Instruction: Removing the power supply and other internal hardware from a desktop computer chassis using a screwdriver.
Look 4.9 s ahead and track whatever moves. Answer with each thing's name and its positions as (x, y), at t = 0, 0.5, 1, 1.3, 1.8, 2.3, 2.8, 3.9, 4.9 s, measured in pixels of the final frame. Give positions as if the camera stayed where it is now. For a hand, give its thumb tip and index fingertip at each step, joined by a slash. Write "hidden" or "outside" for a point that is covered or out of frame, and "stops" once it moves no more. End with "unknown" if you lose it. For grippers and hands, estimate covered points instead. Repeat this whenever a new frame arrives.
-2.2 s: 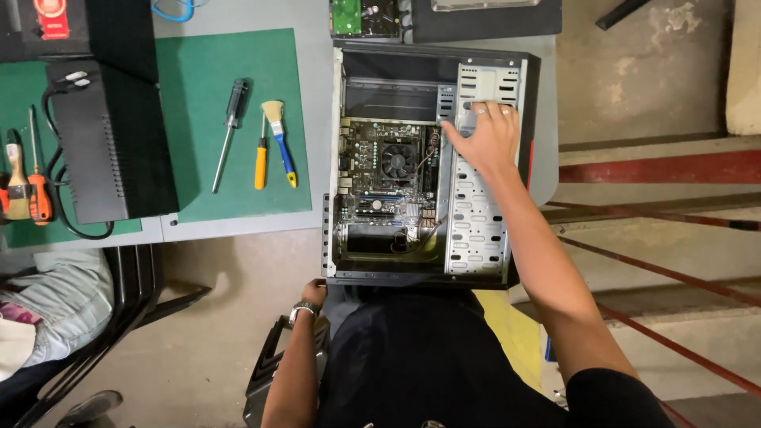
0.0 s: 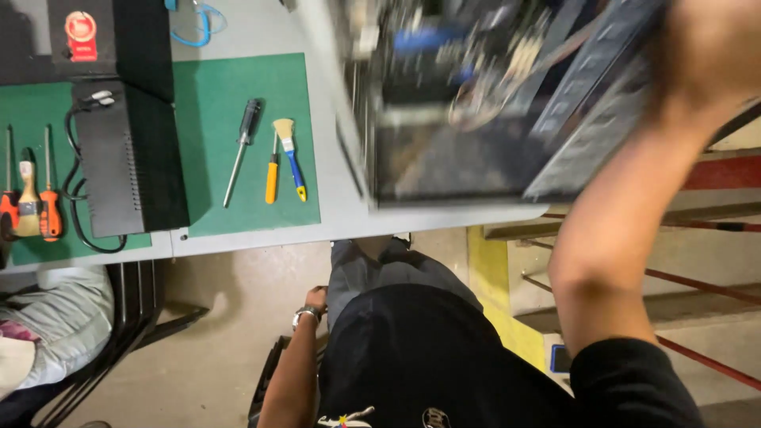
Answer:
open desktop computer case: hidden (440, 146) (438, 157) (434, 158) (420, 159) (408, 153) (404, 147) stops
yellow-handled screwdriver: (272, 174) (272, 174) (272, 174) (272, 174) (272, 174) (281, 179) (333, 200) (368, 217) (395, 228)
left hand: (331, 287)/(331, 287) (330, 296)/(336, 302) (333, 293)/(333, 298) (324, 283)/(325, 289) (285, 186)/(271, 189) (284, 193)/(288, 197) (318, 232)/(318, 219) (263, 222)/(264, 227) (202, 303)/(190, 304)

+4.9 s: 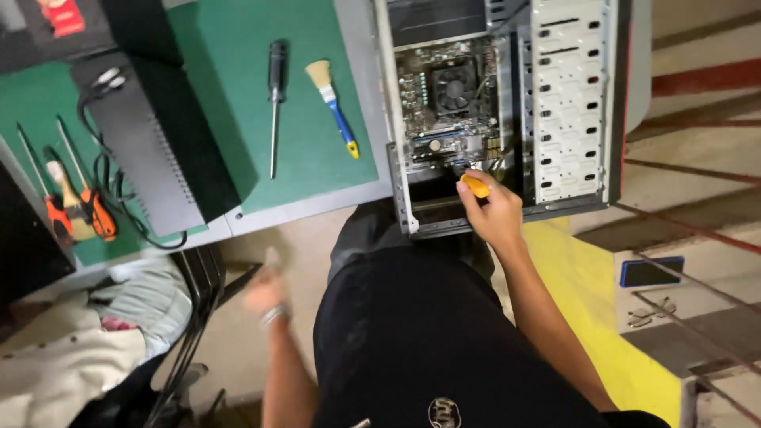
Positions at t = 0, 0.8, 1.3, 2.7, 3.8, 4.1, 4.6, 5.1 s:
yellow-handled screwdriver: (473, 183) (483, 177) (446, 178) (302, 147) stops
green RAM stick: hidden hidden hidden hidden (470, 75) (472, 76) (474, 78) (474, 55)
left hand: (267, 276)/(257, 278) (208, 333)/(194, 311) (327, 225)/(332, 233) (460, 37)/(461, 35) (449, 34)/(437, 39) (450, 53)/(452, 45) (453, 49)/(449, 43) (460, 26)/(465, 23)
right hand: (460, 186)/(465, 173) (473, 172)/(477, 160) (425, 180)/(436, 155) (463, 145)/(478, 116) (460, 150)/(473, 118) (477, 161)/(474, 121) (480, 171)/(474, 122) (470, 122)/(484, 101)

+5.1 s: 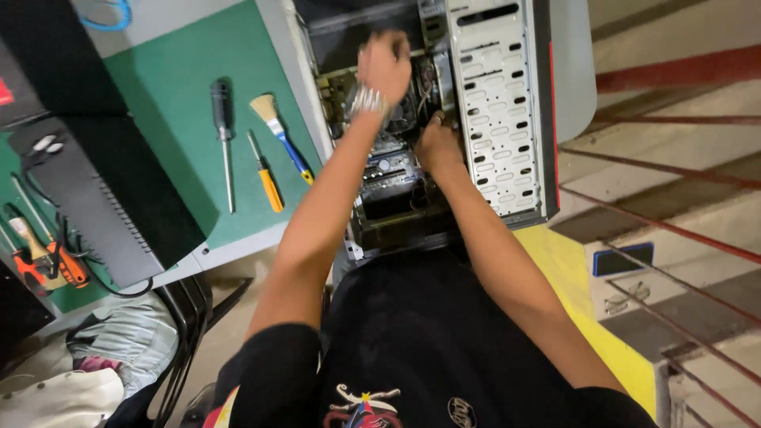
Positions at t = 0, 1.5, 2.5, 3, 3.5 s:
green RAM stick: (416, 81) (171, 64) hidden hidden hidden
left hand: (402, 50)/(407, 46) (197, 59)/(203, 69) (320, 204)/(328, 201) (330, 225)/(335, 217) (354, 220)/(338, 213)
right hand: (428, 139)/(441, 116) (385, 220)/(391, 200) (388, 195)/(387, 196) (391, 167)/(389, 162) (419, 193)/(417, 186)

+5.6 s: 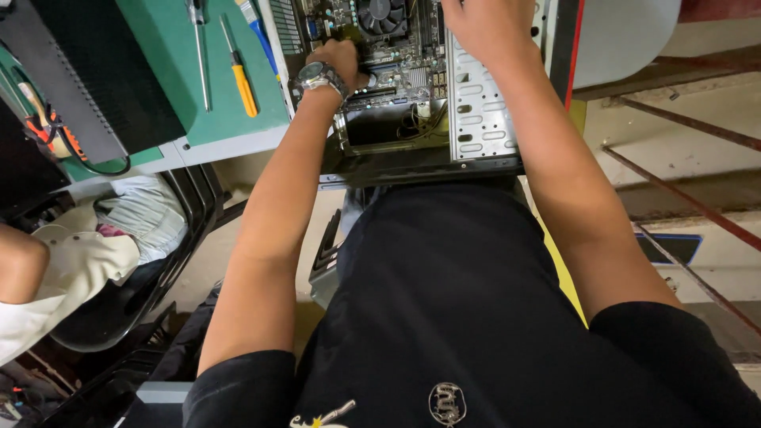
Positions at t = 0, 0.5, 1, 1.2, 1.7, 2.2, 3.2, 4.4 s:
left hand: (364, 79)/(347, 63) (362, 81)/(352, 73) (353, 112)/(349, 102) (308, 122)/(310, 96) (290, 135)/(278, 117) stops

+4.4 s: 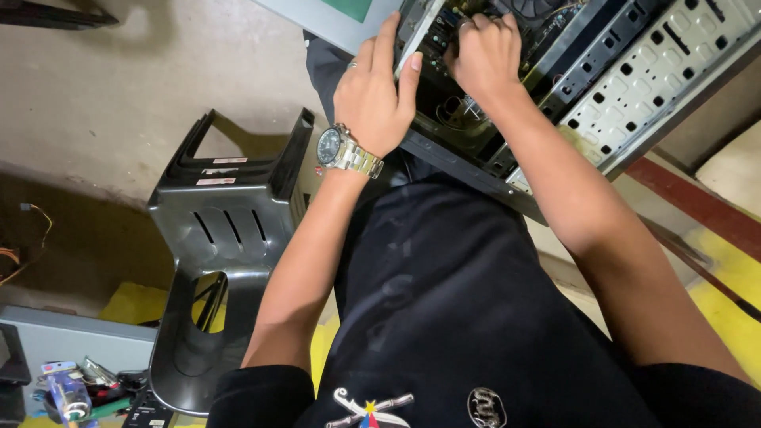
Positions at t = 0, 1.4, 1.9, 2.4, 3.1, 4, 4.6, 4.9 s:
open desktop computer case: (553, 71) (570, 54) (576, 55) (638, 24) (626, 9) (603, 9) outside (612, 9)
silver coin cell battery: hidden hidden hidden (491, 70) outside outside outside outside
left hand: (414, 59)/(397, 15) (416, 57)/(397, 9) (413, 57)/(395, 12) (428, 52)/(430, 29) outside outside outside (475, 29)/(490, 15)
right hand: (452, 47)/(469, 34) (448, 46)/(467, 33) (453, 43)/(468, 19) (479, 70)/(487, 56) (389, 13)/outside (380, 23)/outside (555, 149)/(594, 139) (568, 122)/(677, 129)

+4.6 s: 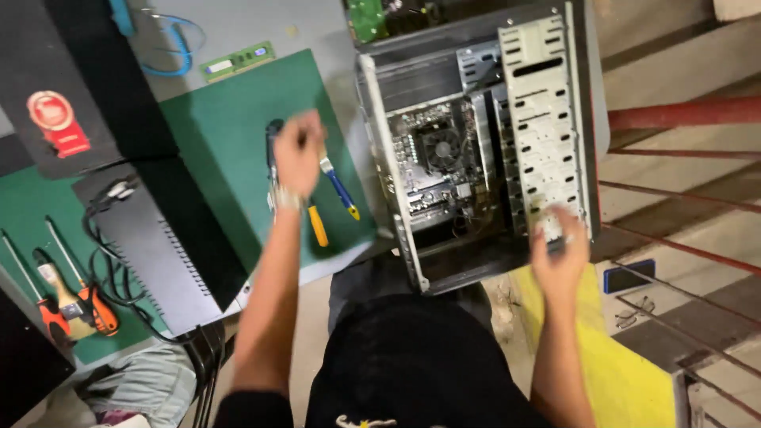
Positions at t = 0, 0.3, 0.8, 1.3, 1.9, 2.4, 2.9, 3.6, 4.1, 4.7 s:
open desktop computer case: (482, 149) (491, 151) (484, 164) (494, 171) (514, 168) (523, 176) stops
left hand: (315, 129)/(318, 126) (438, 227)/(438, 221) (403, 238)/(393, 204) (468, 216)/(456, 222) (493, 202)/(460, 169) (476, 194)/(452, 176) (464, 194)/(450, 160) (454, 178)/(441, 182) (485, 218)/(466, 207) (491, 226)/(490, 212)
right hand: (536, 227)/(550, 208) (528, 207)/(595, 149) (529, 210)/(577, 161) (532, 200)/(574, 162) (542, 200)/(585, 165) stops

